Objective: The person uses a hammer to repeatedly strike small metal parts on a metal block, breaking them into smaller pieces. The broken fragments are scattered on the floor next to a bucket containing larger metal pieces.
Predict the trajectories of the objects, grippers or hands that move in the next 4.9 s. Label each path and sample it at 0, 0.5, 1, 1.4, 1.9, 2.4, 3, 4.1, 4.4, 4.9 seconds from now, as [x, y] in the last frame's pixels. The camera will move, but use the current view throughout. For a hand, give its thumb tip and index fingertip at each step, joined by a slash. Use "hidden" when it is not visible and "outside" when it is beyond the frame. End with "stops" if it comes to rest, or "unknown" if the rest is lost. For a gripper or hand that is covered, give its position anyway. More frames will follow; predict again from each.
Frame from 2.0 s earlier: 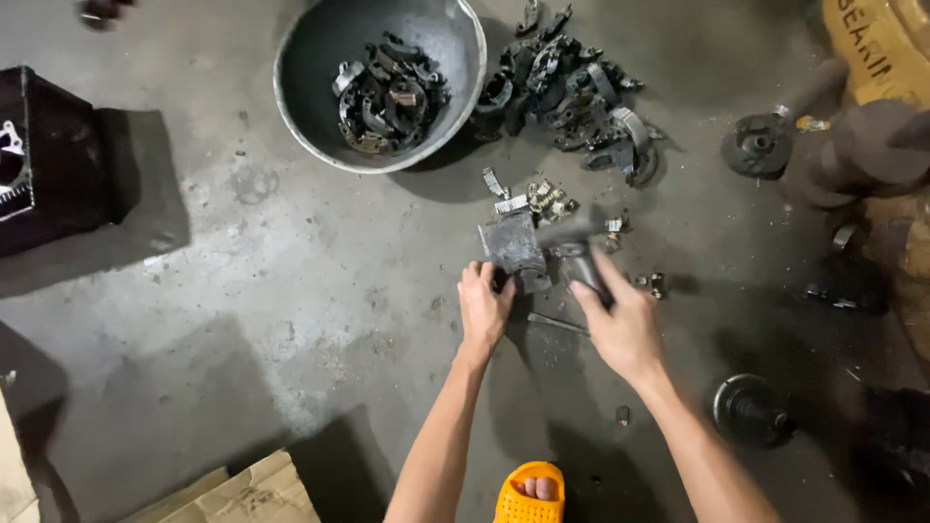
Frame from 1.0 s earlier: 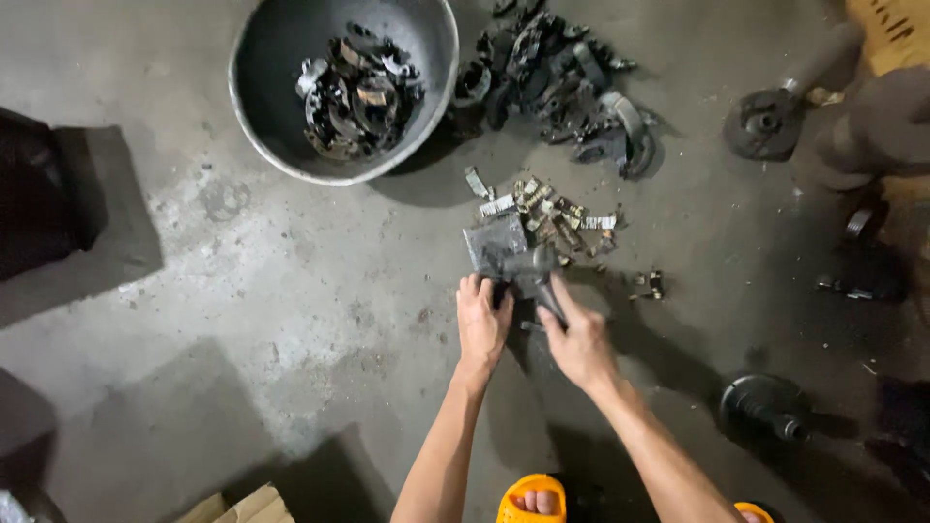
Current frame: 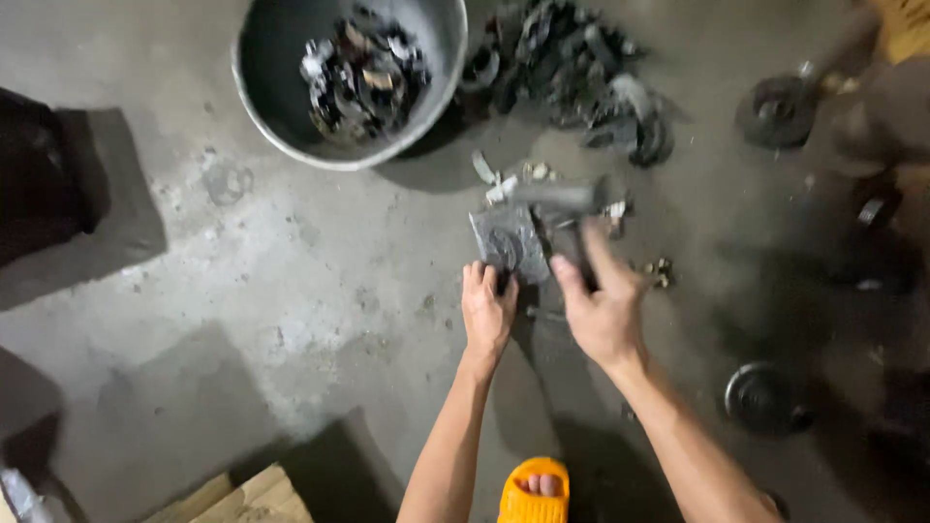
metal hammer with pipe handle: [567, 240] [607, 268] [580, 265] [698, 229] [677, 212] [666, 205] [670, 207] [688, 240] [678, 258] [671, 270]
thin steel chisel: [549, 315] [549, 315] [549, 315] [549, 315] [549, 315] [549, 315] [541, 254] [565, 230] [567, 227] [575, 228]
curved dark brake shoe: [506, 253] [507, 262] [493, 325] [514, 310] [569, 220] [599, 240] stops
left hand: [516, 280]/[502, 285] [510, 284]/[500, 285] [464, 329]/[474, 334] [461, 303]/[466, 292] [516, 232]/[518, 233] [545, 278]/[556, 243] [550, 262]/[549, 253] [570, 248]/[576, 238] stops
right hand: [562, 261]/[578, 224] [599, 286]/[612, 263] [574, 285]/[583, 259] [696, 247]/[696, 244] [684, 230]/[687, 224] [687, 221]/[682, 234] [693, 223]/[688, 230] [672, 256]/[686, 228] [669, 273]/[687, 244] [657, 288]/[681, 253]

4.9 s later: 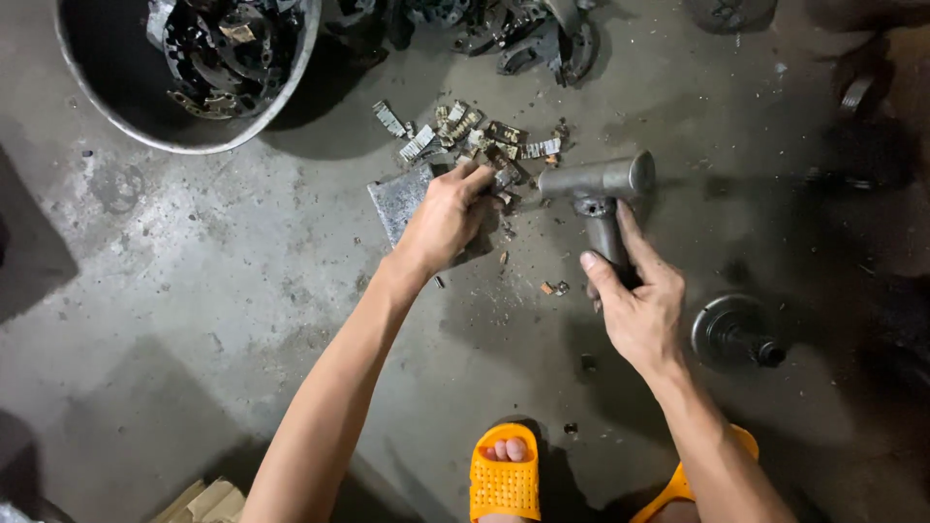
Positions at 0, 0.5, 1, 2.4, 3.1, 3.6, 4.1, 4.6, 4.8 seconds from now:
metal hammer with pipe handle: [603, 230] [602, 232] [590, 228] [613, 250] [560, 264] [573, 266] [572, 271] [583, 262] [590, 260]
thin steel chisel: [497, 183] [496, 187] [506, 192] [493, 209] [470, 227] [428, 226] [456, 208] [464, 176] [428, 180]
left hand: [487, 205]/[493, 192] [490, 207]/[493, 197] [497, 213]/[500, 205] [484, 230]/[489, 215] [473, 231]/[472, 229] [443, 234]/[438, 225] [464, 226]/[467, 204] [468, 194]/[468, 175] [459, 203]/[457, 190]
right hand: [587, 255]/[614, 206] [585, 260]/[617, 199] [562, 253]/[598, 217] [582, 282]/[633, 211] [557, 296]/[565, 243] [559, 295]/[580, 242] [560, 298]/[579, 250] [572, 292]/[595, 247] [579, 290]/[607, 239]

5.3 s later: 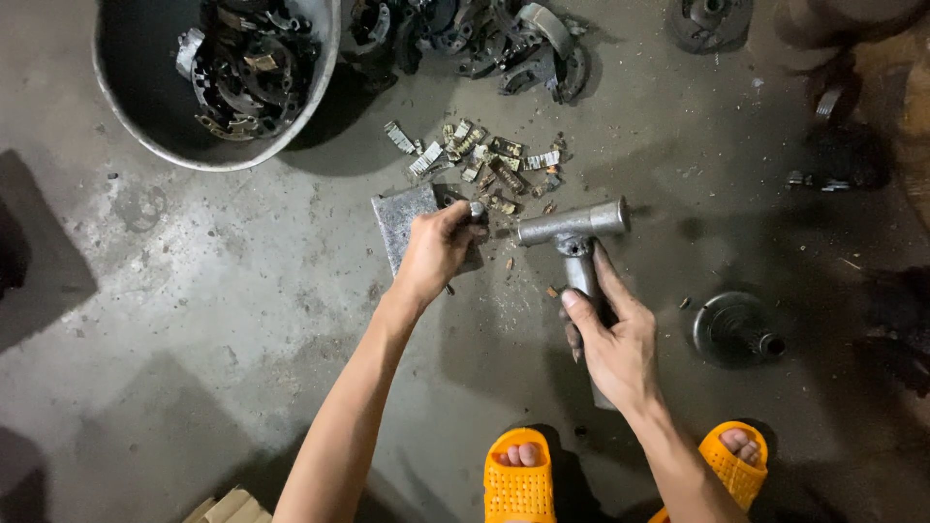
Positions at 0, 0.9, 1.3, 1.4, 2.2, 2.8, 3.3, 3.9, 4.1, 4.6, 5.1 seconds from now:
metal hammer with pipe handle: [578, 266] [580, 263] [561, 257] [586, 266] [583, 280] [619, 267] [651, 213] [709, 191] [709, 191] [652, 206] [630, 251]
thin steel chisel: [474, 216] [486, 225] [492, 226] [501, 231] [495, 231] [363, 253] [404, 271] [461, 165] [478, 146] [486, 161] [490, 161]
curved dark brake shoe: [459, 200] [459, 200] [459, 200] [459, 200] [459, 200] [459, 200] [459, 200] [512, 198] [487, 217] stops
left hand: [480, 231]/[479, 225] [491, 238]/[493, 229] [485, 235]/[491, 236] [486, 236]/[490, 236] [490, 245]/[495, 241] [380, 260]/[368, 259] [413, 282]/[400, 272] [478, 184]/[473, 167] [498, 164]/[490, 142] [489, 183]/[493, 155] [493, 180]/[489, 159]
right hand: [572, 299]/[592, 251] [574, 293]/[593, 245] [556, 290]/[568, 247] [573, 293]/[594, 250] [561, 298]/[586, 262] [612, 297]/[630, 248] [674, 229]/[663, 200] [531, 221]/[521, 197] [554, 206]/[551, 187] [650, 224]/[645, 184] [627, 271]/[608, 242]

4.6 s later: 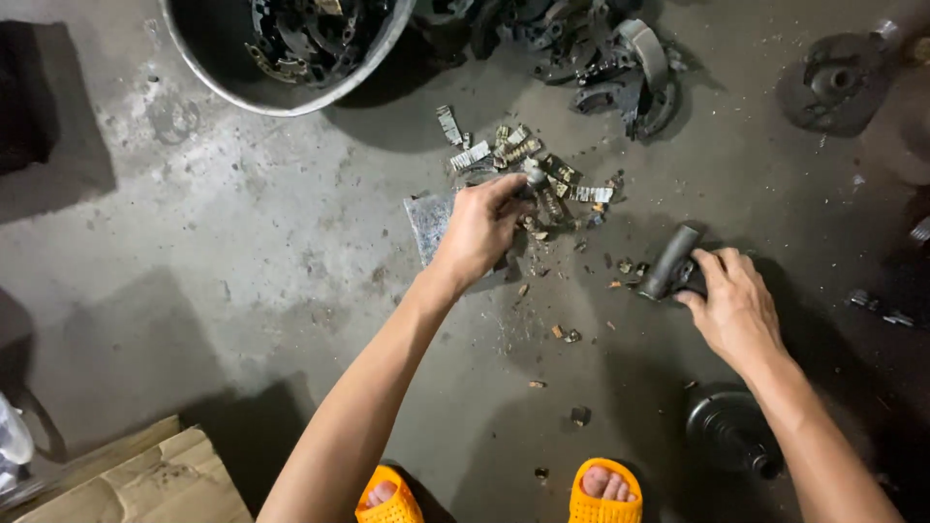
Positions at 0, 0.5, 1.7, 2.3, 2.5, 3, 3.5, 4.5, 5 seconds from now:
metal hammer with pipe handle: [697, 280] [652, 330] [620, 237] [727, 227] [628, 222] [720, 236] [719, 259] [719, 259] [719, 242]
thin steel chisel: [525, 185] [528, 189] [544, 210] [546, 208] [528, 201] [454, 205] [407, 246] [392, 199] [506, 194]
curved dark brake shoe: [514, 232] [514, 232] [514, 232] [514, 232] [514, 232] [514, 232] [485, 223] [486, 232] [512, 240]
left hand: [520, 210]/[535, 181] [526, 211]/[527, 187] [537, 223]/[554, 207] [524, 230]/[545, 209] [514, 226]/[531, 211] [456, 223]/[451, 212] [439, 281]/[403, 256] [413, 209]/[403, 183] [502, 218]/[514, 201]
right hand: [687, 298]/[699, 254] [641, 352]/[632, 312] [598, 244]/[611, 238] [686, 227]/[692, 222] [611, 234]/[618, 227] [706, 256]/[726, 216] [482, 221]/[493, 198] [482, 236]/[486, 220] [677, 258]/[737, 224]

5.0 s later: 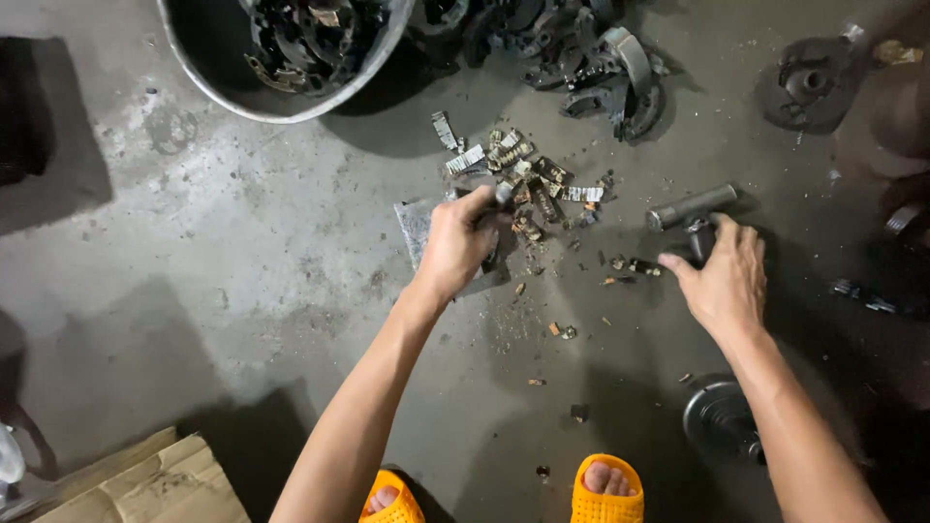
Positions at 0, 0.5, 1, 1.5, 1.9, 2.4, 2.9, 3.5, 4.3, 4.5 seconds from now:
metal hammer with pipe handle: [702, 241] [689, 283] [634, 307] [667, 287] [686, 256] [614, 243] [642, 257] [623, 280] [618, 250] [612, 244]
thin steel chisel: [497, 199] [517, 206] [520, 217] [536, 225] [537, 226] [529, 235] [519, 228] [496, 215] [523, 226] [501, 227]
left hand: [494, 222]/[506, 206] [503, 227]/[516, 213] [505, 239]/[519, 229] [508, 235]/[537, 230] [503, 254]/[523, 231] [501, 247]/[523, 243] [497, 248]/[514, 236] [493, 235]/[499, 228] [494, 256]/[521, 231] [485, 259]/[504, 239]
right hand: [663, 258]/[718, 224] [666, 290]/[671, 276] [621, 312]/[620, 310] [634, 281]/[644, 295] [657, 257]/[655, 262] [595, 251]/[598, 263] [615, 258]/[619, 268] [598, 278]/[600, 306] [579, 240]/[593, 275] [574, 243]/[609, 279]

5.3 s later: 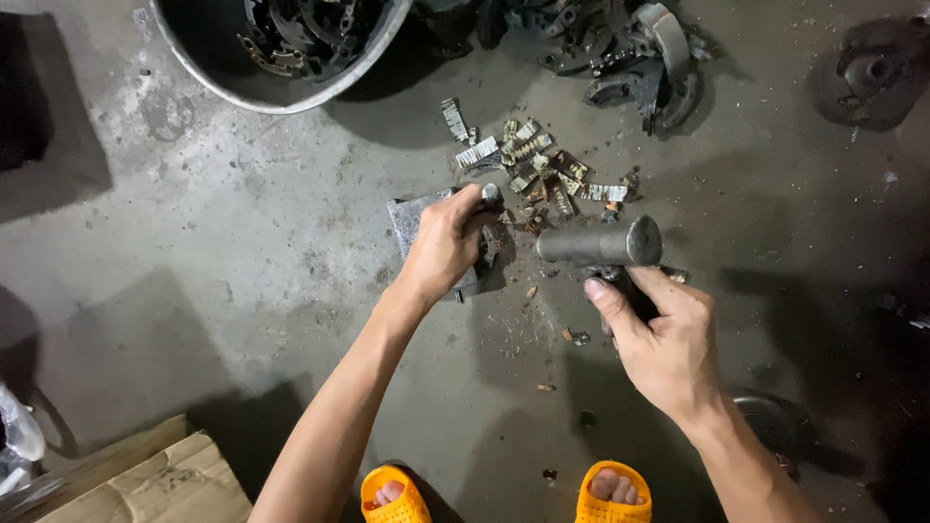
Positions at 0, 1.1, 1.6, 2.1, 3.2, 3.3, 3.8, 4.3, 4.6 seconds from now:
metal hammer with pipe handle: [616, 282] [583, 173] [688, 204] [692, 220] stops
thin steel chisel: [488, 199] [457, 204] [416, 224] [401, 230] [408, 228] [403, 229] [398, 225] [415, 224] [417, 225]
curved dark brake shoe: [491, 247] [491, 247] [491, 247] [530, 259] [473, 228] [470, 227] [454, 213] [481, 234] [475, 237]
left hand: [497, 216]/[494, 215] [465, 215]/[469, 195] [417, 250]/[403, 224] [421, 272]/[391, 243] [425, 271]/[395, 246] [423, 271]/[394, 248] [412, 267]/[388, 242] [419, 273]/[399, 244] [426, 274]/[402, 245]
right hand: [588, 274]/[600, 314] [566, 197]/[548, 144] [672, 220]/[682, 191] [534, 257]/[542, 236] [495, 245]/[492, 223] [504, 245]/[503, 227] [460, 231]/[459, 188] [489, 267]/[493, 260] [477, 267]/[482, 238]

